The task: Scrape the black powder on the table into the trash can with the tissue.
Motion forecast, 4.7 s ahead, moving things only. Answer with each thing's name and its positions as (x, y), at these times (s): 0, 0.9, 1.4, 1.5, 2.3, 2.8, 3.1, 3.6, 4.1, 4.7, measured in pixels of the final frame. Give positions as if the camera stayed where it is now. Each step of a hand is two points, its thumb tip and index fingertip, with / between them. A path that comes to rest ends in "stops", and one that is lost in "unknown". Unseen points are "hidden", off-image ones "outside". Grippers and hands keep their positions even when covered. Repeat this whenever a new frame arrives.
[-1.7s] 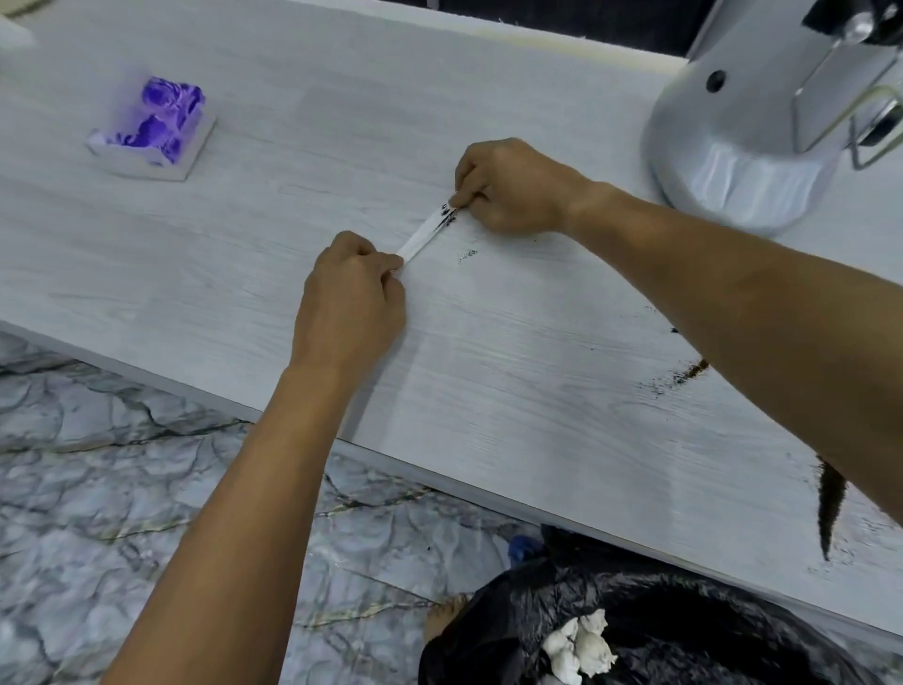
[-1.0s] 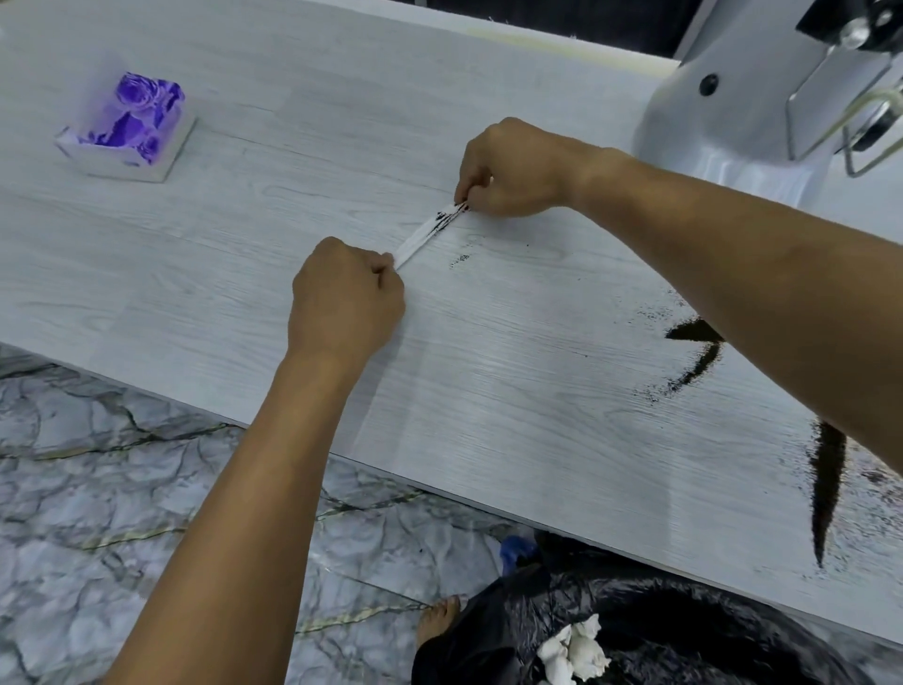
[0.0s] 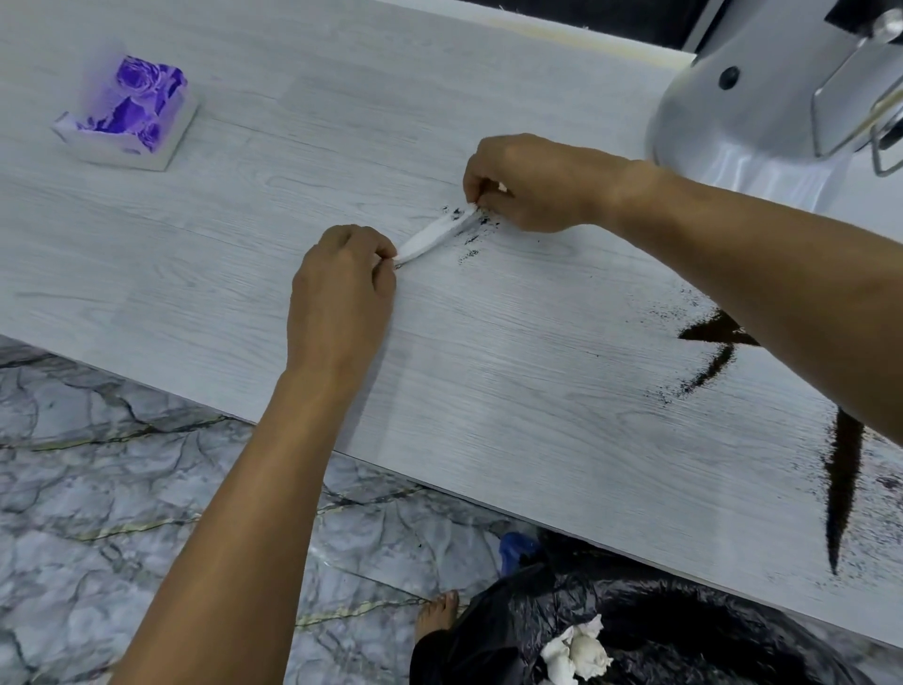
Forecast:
folded white tissue: (435, 234) (383, 209) (370, 205) (407, 214) (491, 233) (196, 221) (342, 183) (543, 173) (623, 231) (722, 299)
left hand: (380, 256)/(386, 248) (323, 230)/(344, 209) (324, 244)/(338, 219) (368, 263)/(381, 232) (434, 272)/(453, 237) (145, 263)/(166, 246) (311, 226)/(316, 200) (495, 204)/(511, 180) (569, 249)/(589, 229) (651, 314)/(679, 299)
right hand: (488, 196)/(476, 206) (429, 166)/(410, 184) (406, 175)/(409, 179) (428, 184)/(439, 186) (553, 184)/(519, 201) (251, 173)/(230, 185) (370, 146)/(369, 152) (581, 141)/(571, 149) (687, 194)/(688, 216) (829, 270)/(790, 280)

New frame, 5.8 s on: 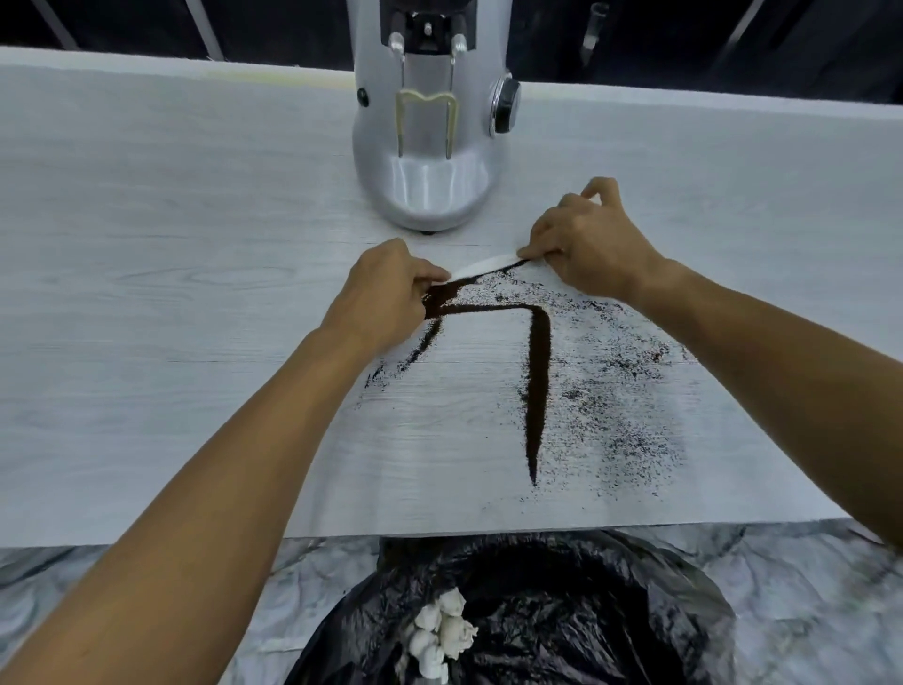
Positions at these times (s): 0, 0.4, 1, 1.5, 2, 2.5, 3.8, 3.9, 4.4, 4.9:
folded white tissue: (481, 268) (479, 234) (311, 280) (316, 349) (508, 319) (570, 298) (559, 428) (570, 457) (645, 644) (672, 292)
left hand: (418, 274)/(444, 266) (414, 243)/(437, 231) (224, 297)/(252, 285) (283, 418)/(299, 389) (488, 381)/(498, 343) (514, 318)/(532, 311) (486, 452)/(506, 431) (500, 480)/(523, 458) (544, 670)/(595, 644) (597, 279)/(621, 280)
right hand: (541, 251)/(525, 256) (539, 212)/(515, 222) (385, 246)/(359, 257) (330, 298)/(341, 303) (529, 268)/(527, 278) (644, 273)/(613, 285) (652, 418)/(609, 417) (667, 450)/(623, 443) (743, 664)/(700, 643) (761, 296)/(719, 288)

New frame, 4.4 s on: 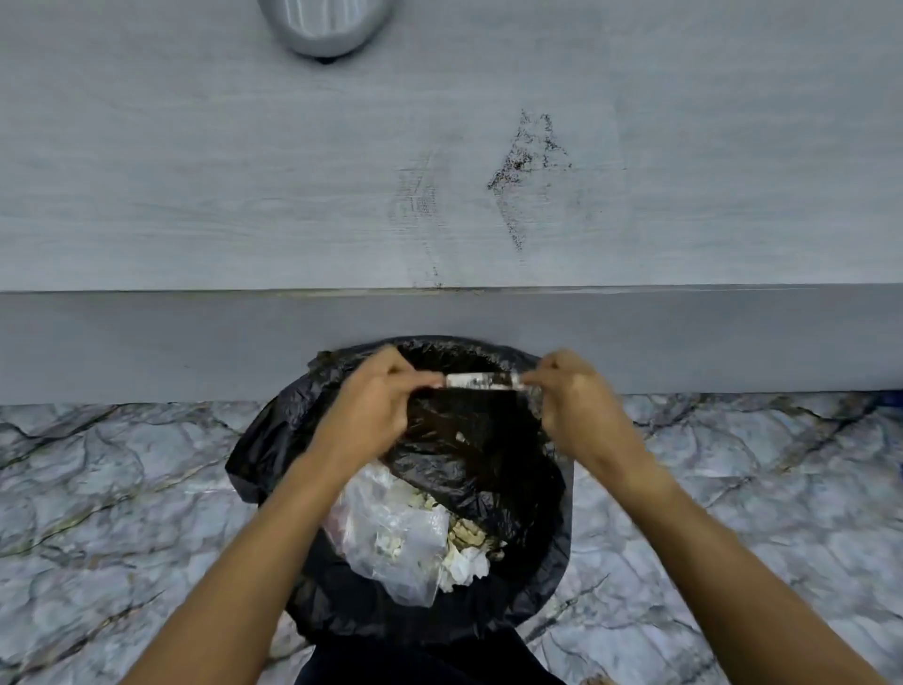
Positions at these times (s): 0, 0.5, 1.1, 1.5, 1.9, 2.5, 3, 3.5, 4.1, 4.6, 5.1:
folded white tissue: (480, 381) (527, 99) (489, 196) (465, 458) (478, 319) (404, 102) (459, 213) (540, 256) (583, 168) (466, 377) (561, 149)
left hand: (400, 395)/(439, 378) (456, 86)/(482, 90) (408, 185)/(442, 180) (398, 453)/(424, 451) (407, 307)/(432, 304) (332, 110)/(361, 98) (388, 217)/(417, 201) (449, 237)/(490, 236) (528, 141)/(549, 139) (383, 351)/(431, 360) (487, 132)/(523, 137)
right hand: (555, 396)/(527, 385) (606, 98)/(574, 96) (560, 199)/(534, 194) (523, 467)/(501, 461) (562, 324)/(531, 321) (472, 94)/(447, 94) (520, 206)/(506, 205) (615, 268)/(582, 258) (650, 199)/(626, 196) (533, 402)/(505, 387) (634, 154)/(600, 149)

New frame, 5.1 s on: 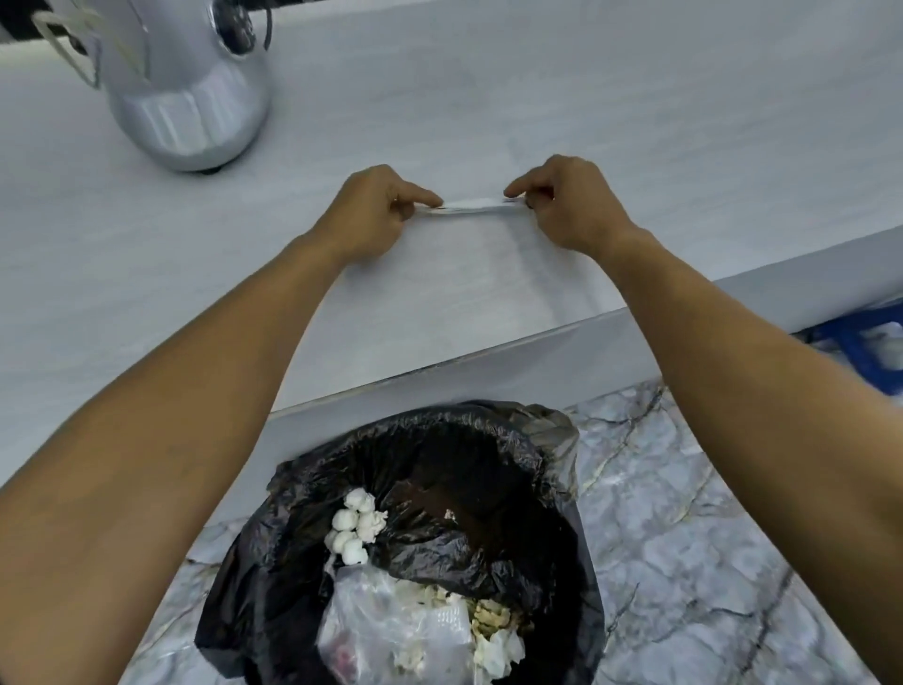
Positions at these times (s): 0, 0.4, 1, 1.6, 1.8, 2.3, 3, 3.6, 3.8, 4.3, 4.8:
folded white tissue: (474, 206) (473, 205) (460, 356) (559, 184) (502, 246) (456, 296) (515, 147) (392, 245) (411, 399) (567, 207) (634, 213)
left hand: (397, 207)/(434, 203) (436, 202)/(441, 196) (377, 374)/(421, 361) (515, 163)/(539, 164) (455, 222)/(482, 222) (383, 288)/(419, 281) (476, 123)/(495, 126) (342, 246)/(366, 239) (382, 437)/(373, 428) (511, 178)/(545, 179) (589, 182)/(615, 185)
right hand: (544, 196)/(511, 198) (514, 204)/(506, 200) (523, 358)/(498, 351) (609, 211)/(588, 192) (548, 273)/(535, 251) (523, 304)/(490, 292) (548, 177)/(537, 157) (447, 245)/(421, 235) (486, 401)/(444, 390) (623, 236)/(597, 214) (673, 245)/(659, 219)

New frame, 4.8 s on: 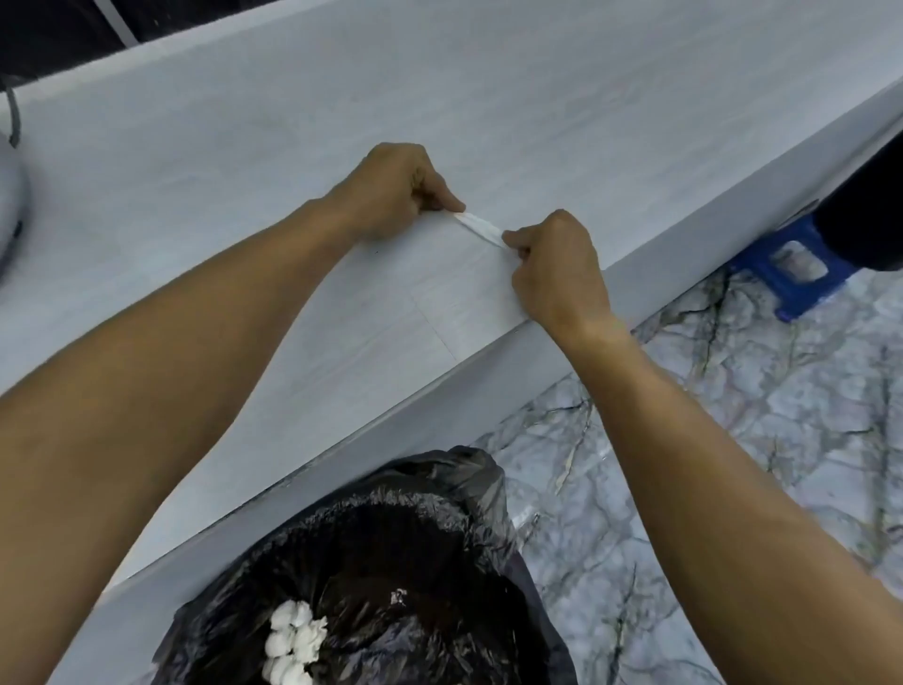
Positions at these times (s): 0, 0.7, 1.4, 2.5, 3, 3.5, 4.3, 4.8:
folded white tissue: (483, 229) (140, 327) (129, 193) (33, 485) outside (243, 442) outside outside
left hand: (426, 206)/(455, 204) (52, 353)/(86, 329) (64, 214)/(91, 200) outside outside (175, 524)/(196, 465) outside outside
right hand: (531, 255)/(512, 229) (233, 306)/(182, 299) (188, 173)/(162, 175) (63, 428)/(74, 438) outside (295, 386)/(283, 396) outside outside

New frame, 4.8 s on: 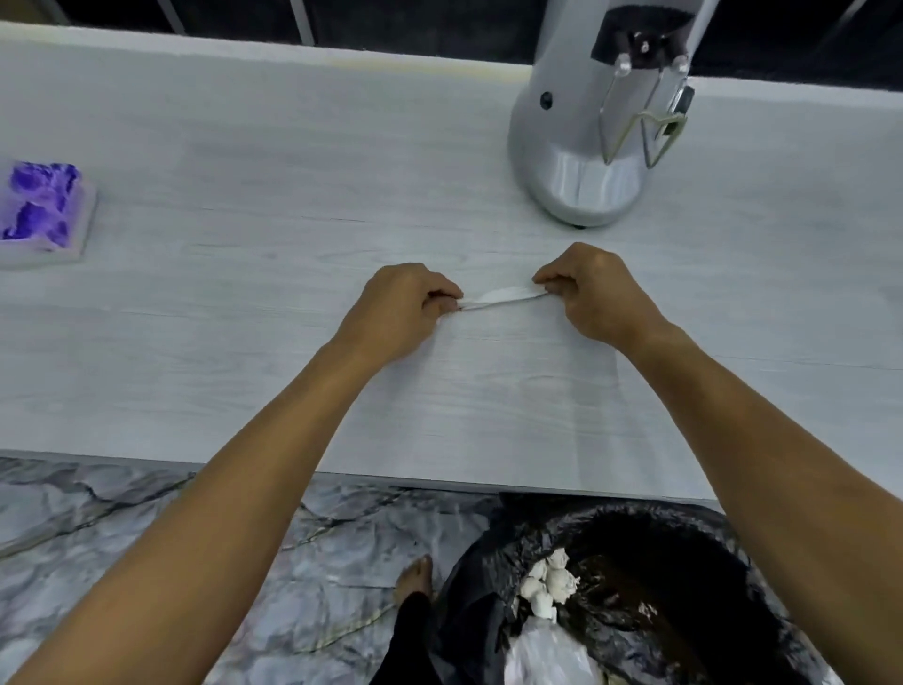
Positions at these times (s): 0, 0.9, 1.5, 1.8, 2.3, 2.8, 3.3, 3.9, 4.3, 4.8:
folded white tissue: (501, 297) (224, 241) (565, 354) (449, 188) (485, 247) (466, 218) (486, 251) (458, 332) (650, 381) (540, 264)
left hand: (450, 296)/(459, 291) (176, 277)/(190, 260) (509, 391)/(541, 350) (383, 195)/(406, 189) (423, 252)/(449, 242) (417, 223)/(432, 215) (440, 263)/(454, 250) (407, 371)/(418, 348) (625, 441)/(633, 391) (471, 269)/(496, 254)
right hand: (556, 284)/(538, 280) (286, 216)/(254, 222) (631, 336)/(592, 329) (516, 179)/(484, 180) (545, 252)/(532, 258) (526, 193)/(496, 194) (531, 247)/(532, 250) (501, 308)/(490, 317) (674, 348)/(659, 349) (611, 265)/(575, 255)

